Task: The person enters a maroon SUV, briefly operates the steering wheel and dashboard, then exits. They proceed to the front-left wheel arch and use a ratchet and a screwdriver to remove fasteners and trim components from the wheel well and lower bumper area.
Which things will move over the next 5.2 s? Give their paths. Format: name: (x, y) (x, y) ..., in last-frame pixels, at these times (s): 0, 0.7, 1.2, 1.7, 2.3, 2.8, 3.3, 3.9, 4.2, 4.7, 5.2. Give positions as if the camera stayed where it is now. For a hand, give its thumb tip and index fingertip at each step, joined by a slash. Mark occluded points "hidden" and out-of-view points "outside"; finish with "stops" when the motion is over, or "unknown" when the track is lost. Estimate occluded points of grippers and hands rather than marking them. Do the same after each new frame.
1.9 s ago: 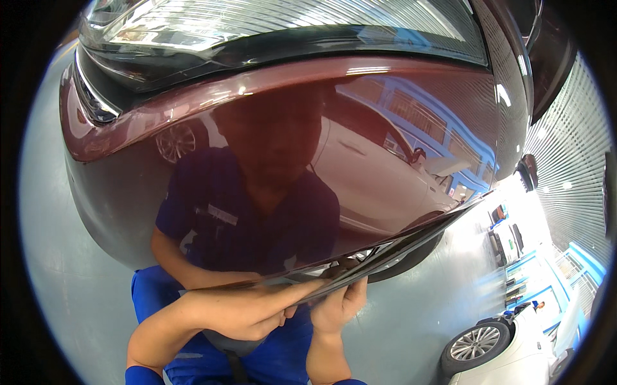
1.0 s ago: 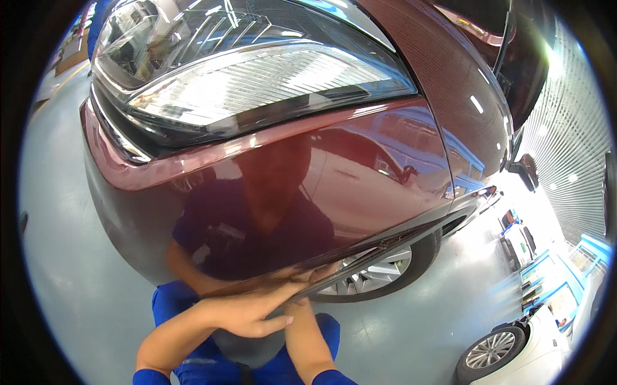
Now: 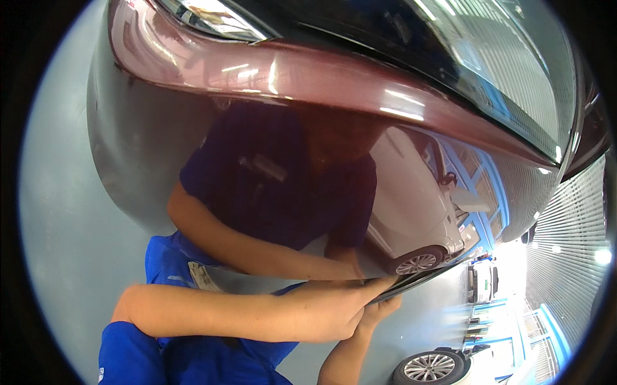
black plastic wheel arch trim: (395, 287) (386, 288) (389, 288) (387, 288) (393, 291) (396, 288) (398, 285) (393, 295) (399, 303) (417, 304) (418, 300)
blue-handled trim pry tool: hidden hidden hidden hidden (398, 295) hidden hidden hidden (401, 320) (431, 316) hidden
left hand: (359, 308)/(391, 276) (356, 311)/(387, 277) (350, 315)/(378, 279) (353, 313)/(387, 276) (368, 339)/(399, 283) (351, 316)/(396, 273) (349, 312)/(395, 271) (344, 336)/(391, 293) (340, 352)/(387, 299) (399, 352)/(426, 280) (389, 326)/(412, 292)
right hand: (375, 279)/(380, 274) (337, 279)/(340, 269) (382, 277)/(381, 273) (374, 257)/(372, 259) (389, 284)/(384, 283) (358, 257)/(354, 257) (381, 275)/(375, 277) (357, 273)/(348, 268) (403, 321)/(392, 305) (405, 298)/(424, 302) (387, 300)/(390, 288)

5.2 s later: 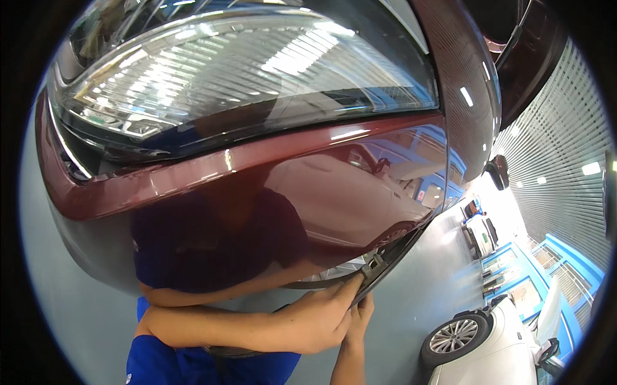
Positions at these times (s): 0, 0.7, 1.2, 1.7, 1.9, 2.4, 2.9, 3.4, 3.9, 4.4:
black plastic wheel arch trim: (370, 279) (372, 302) (364, 322) (377, 317) (380, 309) (361, 268) (390, 282) (402, 303) (374, 295) (333, 219)
blue-handled trim pry tool: hidden hidden hidden hidden hidden (367, 294) (368, 287) (369, 280) (370, 274) (256, 303)
left hand: (350, 311)/(362, 274) (346, 326)/(361, 280) (335, 331)/(356, 275) (345, 344)/(368, 287) (348, 345)/(367, 297) (373, 277)/(374, 266) (411, 313)/(409, 273) (407, 320)/(410, 288) (395, 313)/(394, 272) (379, 276)/(361, 263)
right hand: (356, 288)/(357, 275) (378, 265)/(375, 267) (381, 253)/(370, 263) (397, 252)/(378, 253) (371, 270)/(368, 267) (358, 297)/(364, 287) (404, 250)/(403, 245) (423, 242)/(410, 247) (364, 275)/(361, 272) (252, 311)/(255, 310)

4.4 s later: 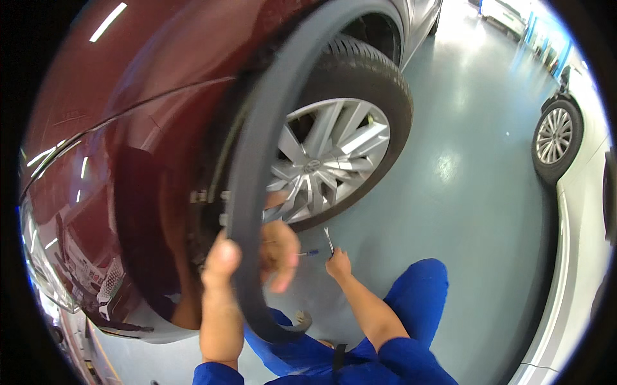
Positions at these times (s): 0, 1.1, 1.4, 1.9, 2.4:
black plastic wheel arch trim: (255, 154) (276, 241) hidden hidden hidden
blue-handled trim pry tool: (332, 248) outside outside (125, 369) (68, 321)
blue-handled screwdriver: (308, 252) hidden hidden (121, 378) (58, 321)
left hand: (216, 243)/(275, 191) outside unknown
right hand: (332, 258)/(336, 254) (296, 361)/(299, 358) outside (133, 383)/(139, 381) (68, 325)/(71, 323)

